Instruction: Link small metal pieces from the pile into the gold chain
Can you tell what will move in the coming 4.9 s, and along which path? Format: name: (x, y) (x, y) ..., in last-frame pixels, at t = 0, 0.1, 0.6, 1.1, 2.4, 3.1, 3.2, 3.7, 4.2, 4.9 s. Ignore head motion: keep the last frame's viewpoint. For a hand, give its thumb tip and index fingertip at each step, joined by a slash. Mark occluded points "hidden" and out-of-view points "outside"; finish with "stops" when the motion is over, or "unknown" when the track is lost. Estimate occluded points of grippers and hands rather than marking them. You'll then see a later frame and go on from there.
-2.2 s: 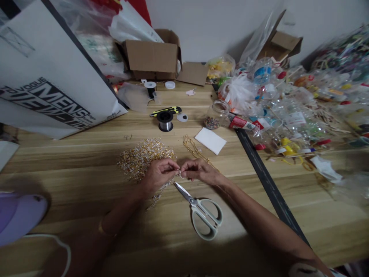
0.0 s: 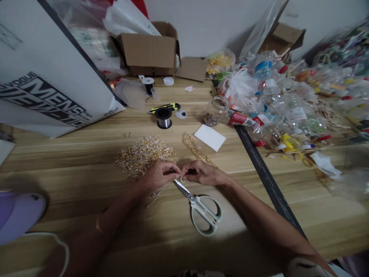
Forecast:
left hand: (180, 177)/(181, 176) (180, 177)/(181, 176) (178, 174)/(180, 175) (175, 170)/(178, 171) (179, 171)/(179, 170) (181, 171)/(180, 170) (181, 171)/(180, 170) (179, 169)/(177, 167) (179, 170)/(177, 168) (179, 169)/(177, 164)
right hand: (183, 179)/(184, 182) (184, 179)/(184, 182) (182, 178)/(182, 179) (182, 175)/(181, 175) (183, 175)/(183, 174) (182, 175)/(182, 175) (182, 175)/(182, 175) (180, 171)/(182, 172) (179, 167)/(182, 168) (179, 168)/(180, 168)

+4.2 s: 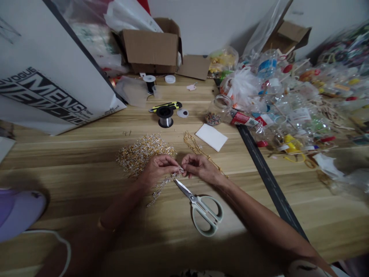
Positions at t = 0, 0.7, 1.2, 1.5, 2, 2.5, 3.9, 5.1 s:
right hand: (181, 167)/(183, 168) (181, 168)/(182, 167) (183, 172)/(184, 171) (184, 174)/(184, 173) (185, 176)/(185, 175) (186, 178)/(186, 177) (183, 169)/(184, 170) (183, 170)/(183, 170)

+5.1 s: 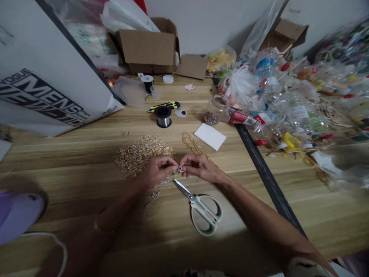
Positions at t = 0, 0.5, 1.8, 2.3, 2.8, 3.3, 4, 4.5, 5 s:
right hand: (181, 170)/(181, 170) (182, 173)/(182, 173) (181, 172)/(182, 172) (181, 171)/(181, 172) (180, 170)/(178, 169) (180, 168)/(180, 170) (181, 170)/(178, 169) (181, 170)/(178, 167) (181, 170)/(176, 163)

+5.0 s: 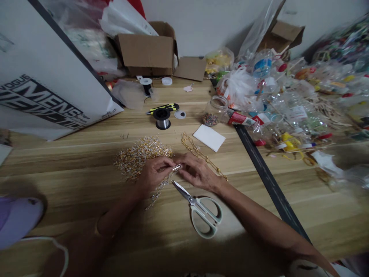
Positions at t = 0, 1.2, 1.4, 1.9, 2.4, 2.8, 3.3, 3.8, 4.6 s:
right hand: (180, 172)/(174, 165) (183, 166)/(180, 168) (182, 167)/(179, 169) (182, 165)/(180, 166) (182, 167)/(180, 169) (181, 169)/(179, 170) (180, 169)/(180, 169) (181, 170)/(180, 171) (180, 173)/(179, 174)

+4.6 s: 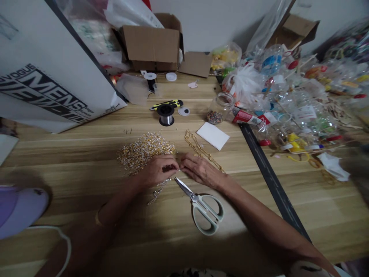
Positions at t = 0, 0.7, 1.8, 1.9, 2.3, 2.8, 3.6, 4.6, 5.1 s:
left hand: (178, 169)/(178, 172) (179, 181)/(178, 180) (180, 171)/(179, 173) (180, 171)/(179, 172) (180, 172)/(181, 170) (180, 170)/(180, 172) (177, 164)/(181, 161) (184, 167)/(183, 173) (184, 168)/(180, 174)
right hand: (183, 170)/(182, 170) (183, 183)/(183, 183) (187, 173)/(186, 173) (186, 173)/(186, 173) (186, 173)/(185, 173) (186, 165)/(188, 164) (191, 156)/(191, 157) (188, 157)/(190, 161) (187, 159)/(186, 163)

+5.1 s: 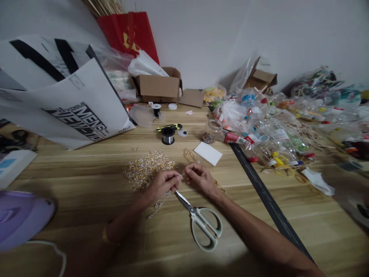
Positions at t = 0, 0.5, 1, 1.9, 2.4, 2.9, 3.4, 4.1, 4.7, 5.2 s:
gold and silver link chain: (166, 195) (166, 194) (166, 194) (166, 193) (166, 193) (166, 194) (166, 194) (168, 189) (173, 185) (174, 184)
left hand: (184, 178)/(180, 185) (183, 176)/(179, 187) (183, 178)/(181, 181) (182, 176)/(180, 181) (183, 176)/(179, 185) (184, 179)/(182, 181) (184, 180)/(180, 183) (181, 179)/(180, 184) (178, 189)/(177, 192) (174, 190)/(172, 196)
right hand: (186, 170)/(186, 175) (183, 175)/(183, 176) (186, 171)/(185, 177) (184, 173)/(183, 175) (184, 174)/(182, 175) (183, 173)/(185, 177) (183, 175)/(182, 176) (192, 163)/(193, 166) (198, 159)/(197, 161) (194, 161)/(193, 164)

